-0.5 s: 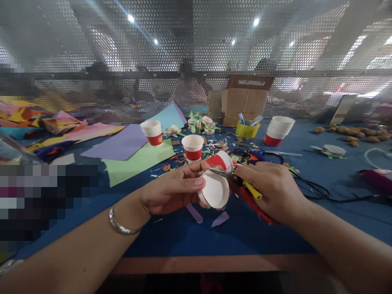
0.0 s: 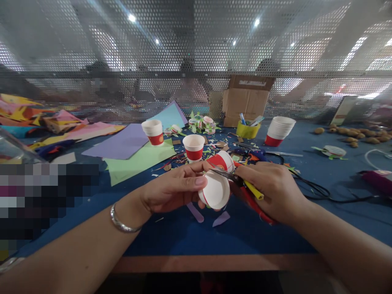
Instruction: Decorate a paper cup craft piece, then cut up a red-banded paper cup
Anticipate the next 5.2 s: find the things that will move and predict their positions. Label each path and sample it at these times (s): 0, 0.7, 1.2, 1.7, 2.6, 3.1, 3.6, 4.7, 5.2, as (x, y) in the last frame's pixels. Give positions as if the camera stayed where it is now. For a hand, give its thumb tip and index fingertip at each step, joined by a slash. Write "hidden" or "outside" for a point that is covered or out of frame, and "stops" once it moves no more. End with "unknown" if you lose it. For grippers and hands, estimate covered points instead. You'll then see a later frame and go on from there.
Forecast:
red and yellow scissors: (244, 185) (244, 185) (251, 164) (248, 167) hidden hidden (284, 116) (243, 147) (230, 163)
white paper cup base: (214, 189) (213, 185) (197, 190) (193, 191) stops
red-banded paper cup: (194, 148) (194, 148) (194, 148) (194, 148) (194, 148) (194, 148) (193, 148) (209, 151) (194, 141)
left hand: (211, 181)/(216, 175) (212, 174)/(226, 183) (203, 176)/(209, 179) (195, 163)/(193, 161) (193, 161)/(192, 152) (194, 162)/(193, 152) (186, 159)/(188, 144) (205, 161)/(202, 148) (192, 146)/(183, 143)
right hand: (241, 181)/(237, 182) (242, 179)/(240, 183) (233, 161)/(250, 168) (228, 165)/(236, 169) unknown

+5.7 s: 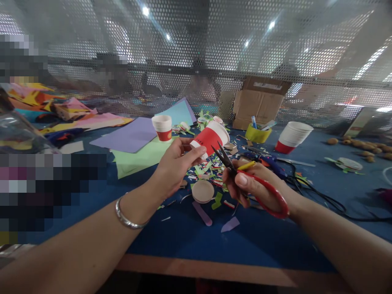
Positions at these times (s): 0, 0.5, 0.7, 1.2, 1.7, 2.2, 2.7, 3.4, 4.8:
red-banded paper cup: (210, 140) (213, 141) (211, 140) (213, 141) (214, 146) (225, 149) (226, 151) (231, 146) (230, 146)
left hand: (206, 146)/(197, 142) (211, 153)/(199, 141) (209, 152)/(197, 140) (211, 156)/(193, 143) (211, 159)/(198, 147) (221, 165)/(206, 149) (221, 168)/(212, 160) (225, 161)/(219, 156) (222, 152)/(213, 149)
right hand: (234, 175)/(235, 192) (226, 184)/(238, 189) (226, 182)/(239, 189) (228, 176)/(249, 198) (225, 176)/(245, 202) (229, 165)/(243, 198) (224, 171)/(243, 203) (226, 162)/(247, 194) unknown

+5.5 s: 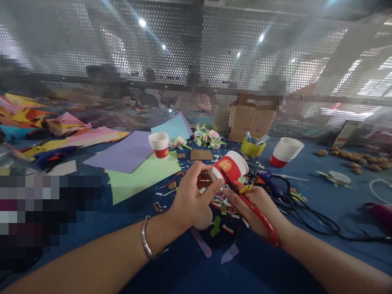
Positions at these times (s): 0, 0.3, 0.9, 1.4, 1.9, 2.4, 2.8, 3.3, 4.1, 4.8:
red and yellow scissors: (242, 196) (239, 195) (241, 197) (242, 198) (240, 200) stops
left hand: (224, 181)/(214, 173) (216, 168)/(209, 166) (223, 180)/(213, 170) (222, 179)/(212, 164) (222, 180)/(212, 171) (223, 188)/(218, 174) (217, 172)/(210, 172) (221, 182)/(211, 174) (222, 190)/(216, 173) (221, 188)/(215, 175)
right hand: (221, 191)/(231, 204) (219, 191)/(224, 199) (221, 197)/(230, 206) (221, 195)/(231, 207) (222, 196)/(224, 206) (223, 196)/(227, 208) (223, 195)/(226, 207) (224, 198)/(226, 208) (224, 198)/(230, 213) (225, 198)/(230, 212)

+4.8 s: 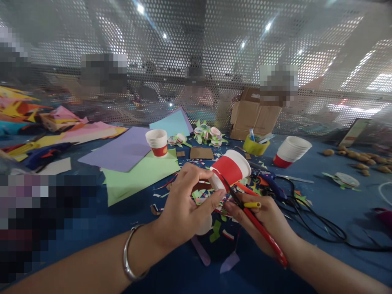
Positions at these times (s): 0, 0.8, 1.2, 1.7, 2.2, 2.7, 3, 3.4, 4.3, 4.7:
red and yellow scissors: (245, 208) (245, 205) (255, 190) (250, 194) (244, 201) (246, 200) (245, 200) (247, 200) stops
red-banded paper cup: (230, 170) (229, 173) (210, 190) stops
white paper cup base: hidden hidden (207, 173) (214, 179) (218, 185) (222, 190) (220, 190) (222, 192) (223, 198) (222, 199)
left hand: (222, 194)/(217, 180) (225, 200)/(224, 189) (202, 167)/(202, 161) (216, 191)/(208, 167) (221, 206)/(212, 173) (225, 210)/(209, 185) (226, 209)/(207, 184) (227, 210)/(208, 183) (225, 212)/(206, 189) (223, 212)/(206, 189)
right hand: (226, 204)/(232, 219) (225, 203)/(239, 218) (233, 187)/(249, 200) (230, 200)/(237, 200) (224, 204)/(232, 199) (236, 197)/(242, 202) (236, 195)/(241, 199) (240, 194)/(242, 197) (247, 196)/(246, 202) (247, 198)/(245, 202)

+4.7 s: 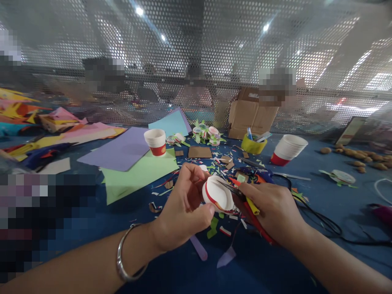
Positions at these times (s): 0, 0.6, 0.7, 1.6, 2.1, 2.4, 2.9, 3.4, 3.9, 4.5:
left hand: (218, 207)/(202, 185) (217, 206)/(202, 184) (217, 206)/(202, 184) (214, 200)/(205, 180) (210, 189)/(208, 178) (212, 192)/(208, 181) (211, 191)/(210, 182) (211, 195)/(212, 187) (215, 194)/(216, 189) (228, 201)/(220, 185)
right hand: (243, 194)/(241, 199) (243, 194)/(241, 200) (241, 195)/(241, 201) (242, 193)/(241, 197) (242, 192)/(244, 198) (242, 191)/(240, 194) (247, 193)/(242, 194) (250, 196)/(242, 195) (246, 195)/(243, 197) (247, 190)/(241, 191)

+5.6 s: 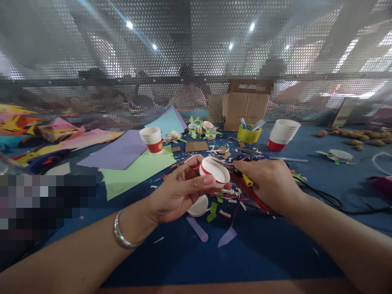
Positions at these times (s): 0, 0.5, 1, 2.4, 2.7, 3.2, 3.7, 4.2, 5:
left hand: (217, 179)/(216, 170) (216, 179)/(222, 173) (213, 180)/(225, 175) (217, 174)/(215, 169) (218, 180)/(216, 169) (214, 175)/(216, 170) (210, 172)/(218, 172) (213, 176)/(220, 168) (214, 180)/(216, 168)

